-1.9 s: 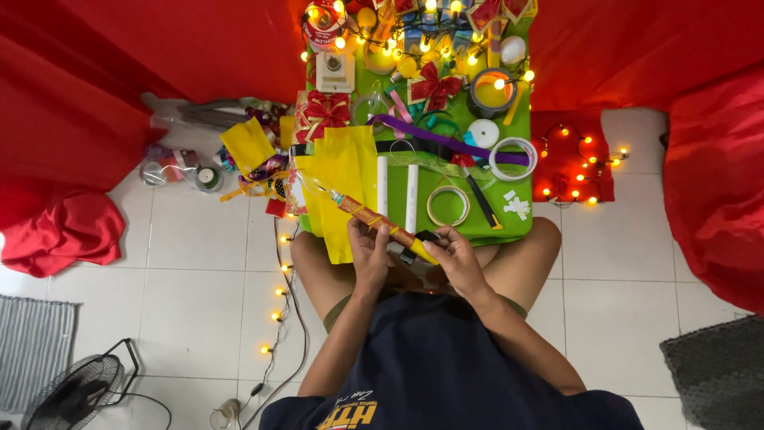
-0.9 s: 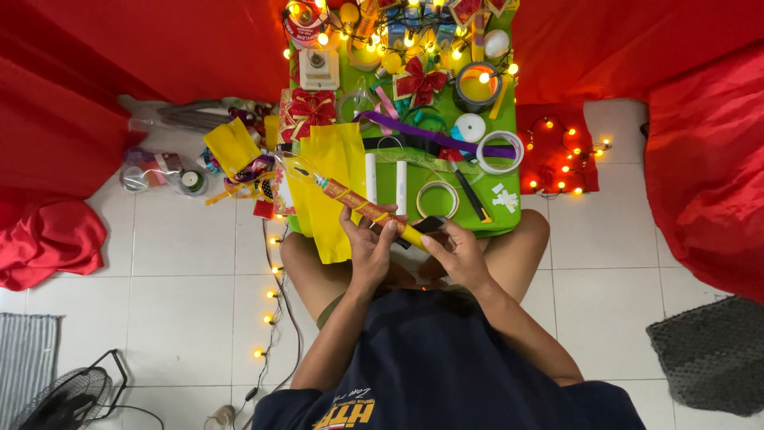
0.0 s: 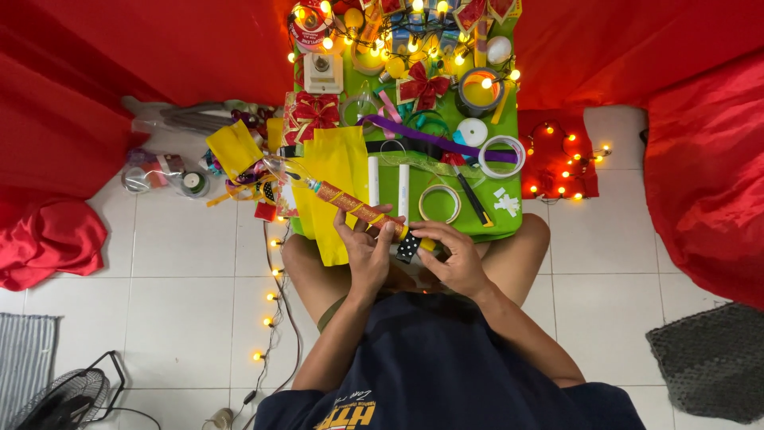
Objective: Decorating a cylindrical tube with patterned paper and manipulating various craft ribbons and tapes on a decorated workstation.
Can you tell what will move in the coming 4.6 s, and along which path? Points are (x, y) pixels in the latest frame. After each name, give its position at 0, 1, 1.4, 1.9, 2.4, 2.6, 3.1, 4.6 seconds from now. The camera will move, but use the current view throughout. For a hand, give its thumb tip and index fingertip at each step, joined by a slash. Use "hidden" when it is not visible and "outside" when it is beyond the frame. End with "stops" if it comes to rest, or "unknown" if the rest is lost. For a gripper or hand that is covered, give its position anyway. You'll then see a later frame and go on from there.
left hand: (388, 226)/(346, 201) (394, 235)/(368, 198) (393, 231)/(363, 195) (387, 226)/(357, 195) (382, 226)/(349, 195) (382, 226)/(371, 201) (391, 232)/(370, 197) (388, 225)/(365, 202)

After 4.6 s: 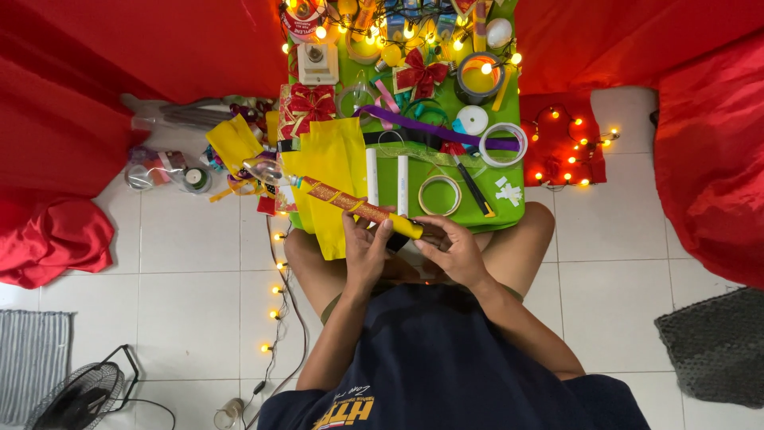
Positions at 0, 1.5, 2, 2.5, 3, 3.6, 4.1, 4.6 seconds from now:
right hand: (414, 245)/(414, 219) (413, 245)/(409, 221) (416, 242)/(410, 219) (414, 244)/(410, 222) (411, 250)/(408, 230) (407, 247)/(396, 232) (407, 248)/(394, 232) (415, 235)/(427, 207)

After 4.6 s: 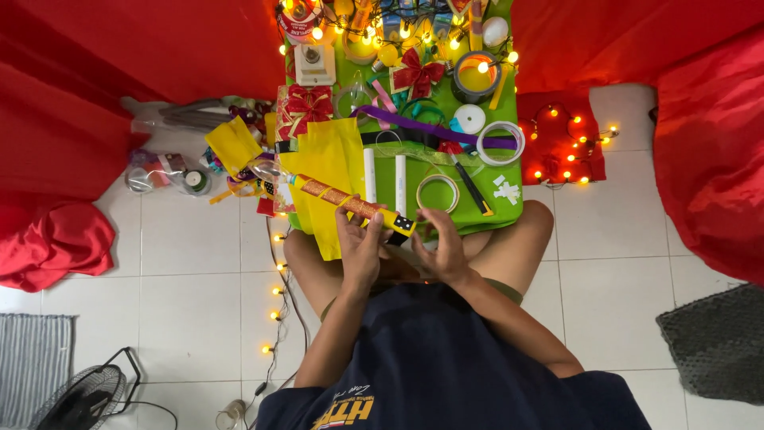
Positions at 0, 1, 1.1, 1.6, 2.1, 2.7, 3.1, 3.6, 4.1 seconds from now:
orange and yellow decorated tube with clear bulb: (334, 197) (335, 203) (335, 202) (337, 204) (335, 205) (335, 209) (330, 212) (328, 220) (327, 229)
left hand: (375, 215)/(355, 199) (385, 219)/(360, 203) (384, 220)/(360, 205) (391, 222)/(364, 203) (390, 222)/(361, 202) (392, 224)/(367, 203) (394, 228)/(367, 205) (395, 233)/(367, 206) (400, 239)/(371, 210)
right hand: (414, 233)/(425, 204) (409, 245)/(402, 244) (409, 246)/(404, 244) (409, 244)/(405, 244) (421, 236)/(415, 237) (419, 232)/(421, 231) (416, 231)/(423, 220) (423, 234)/(425, 218) (424, 229)/(428, 212)

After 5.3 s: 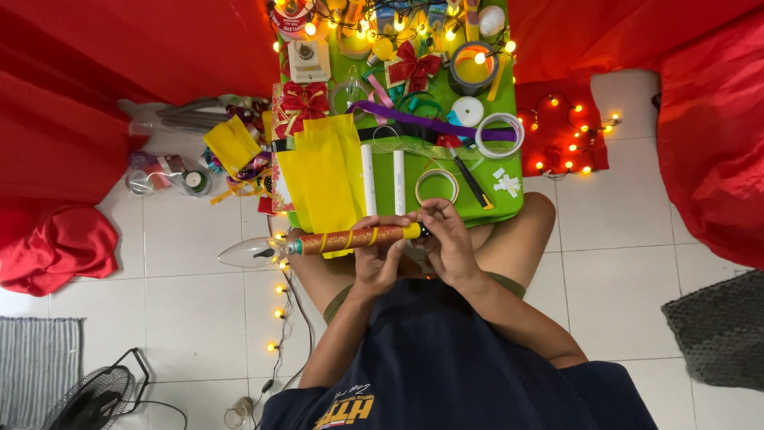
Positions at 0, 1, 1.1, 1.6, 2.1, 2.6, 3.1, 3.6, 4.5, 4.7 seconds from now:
orange and yellow decorated tube with clear bulb: (328, 242) (335, 246) (335, 246) (330, 241) (311, 181) (279, 165) (312, 138) (300, 137) (397, 217) (397, 217)
left hand: (405, 241)/(380, 221) (409, 242)/(391, 224) (409, 242)/(390, 224) (405, 239)/(388, 221) (359, 217)/(353, 188) (334, 187)/(320, 166) (336, 167)/(327, 146) (335, 160)/(315, 143) (271, 250)/(269, 243) (254, 243)/(248, 232)
right hand: (427, 215)/(425, 204) (420, 215)/(424, 238) (423, 215)/(423, 237) (426, 210)/(423, 236) (437, 203)/(406, 221) (506, 188)/(488, 187) (528, 228)/(533, 223) (415, 234)/(419, 215) (399, 233)/(398, 210) (402, 264)/(405, 239)

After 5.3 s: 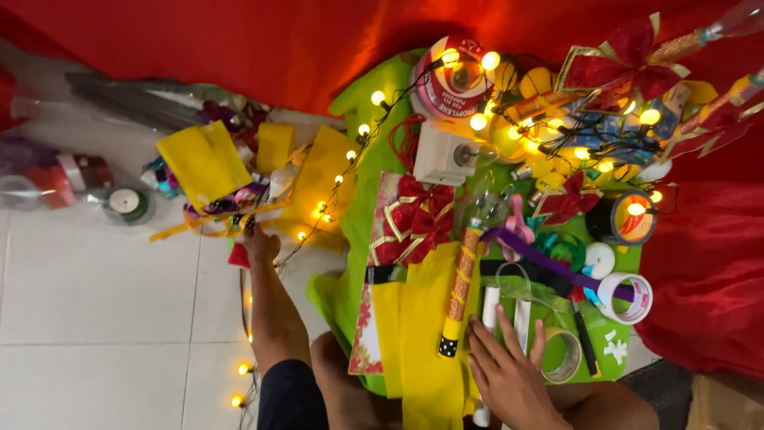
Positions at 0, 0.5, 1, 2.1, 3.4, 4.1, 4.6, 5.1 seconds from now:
long black polka-dot ribbon: (247, 225) (252, 224) (334, 283) (352, 206) (558, 335) (375, 382) outside outside
golden yellow ribbon strip: (209, 220) (209, 220) (314, 229) (355, 235) (595, 391) (695, 315) (695, 249) (537, 226)
left hand: (272, 234)/(257, 221) (256, 230)/(255, 232) (284, 200)/(284, 204) (292, 110)/(287, 85) (514, 302)/(514, 230) (162, 292)/(142, 312) unknown
right hand: (469, 361)/(470, 335) (463, 366)/(466, 339) (447, 312)/(455, 291) (434, 247)/(439, 236) (607, 337)/(602, 348) outside (719, 197)/(715, 193) (448, 189)/(460, 155)

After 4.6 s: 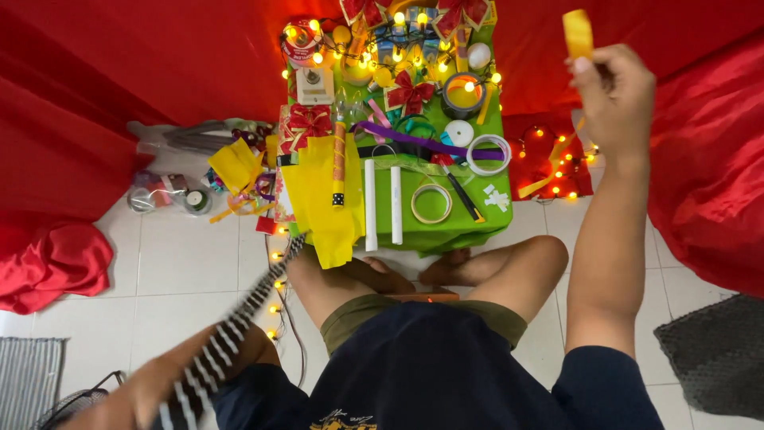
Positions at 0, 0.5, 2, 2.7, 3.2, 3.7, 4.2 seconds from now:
long black polka-dot ribbon: (256, 313) (292, 386) (413, 227) (450, 200) (507, 207) (452, 233) (450, 227)
golden yellow ribbon strip: (581, 125) (458, 146) (440, 144) stops
right hand: (580, 65)/(578, 64) (366, 128)/(370, 92) (531, 230)/(530, 227) (574, 228)/(575, 220) (647, 194)/(659, 207) (497, 217)/(487, 199) (507, 237)/(500, 222)

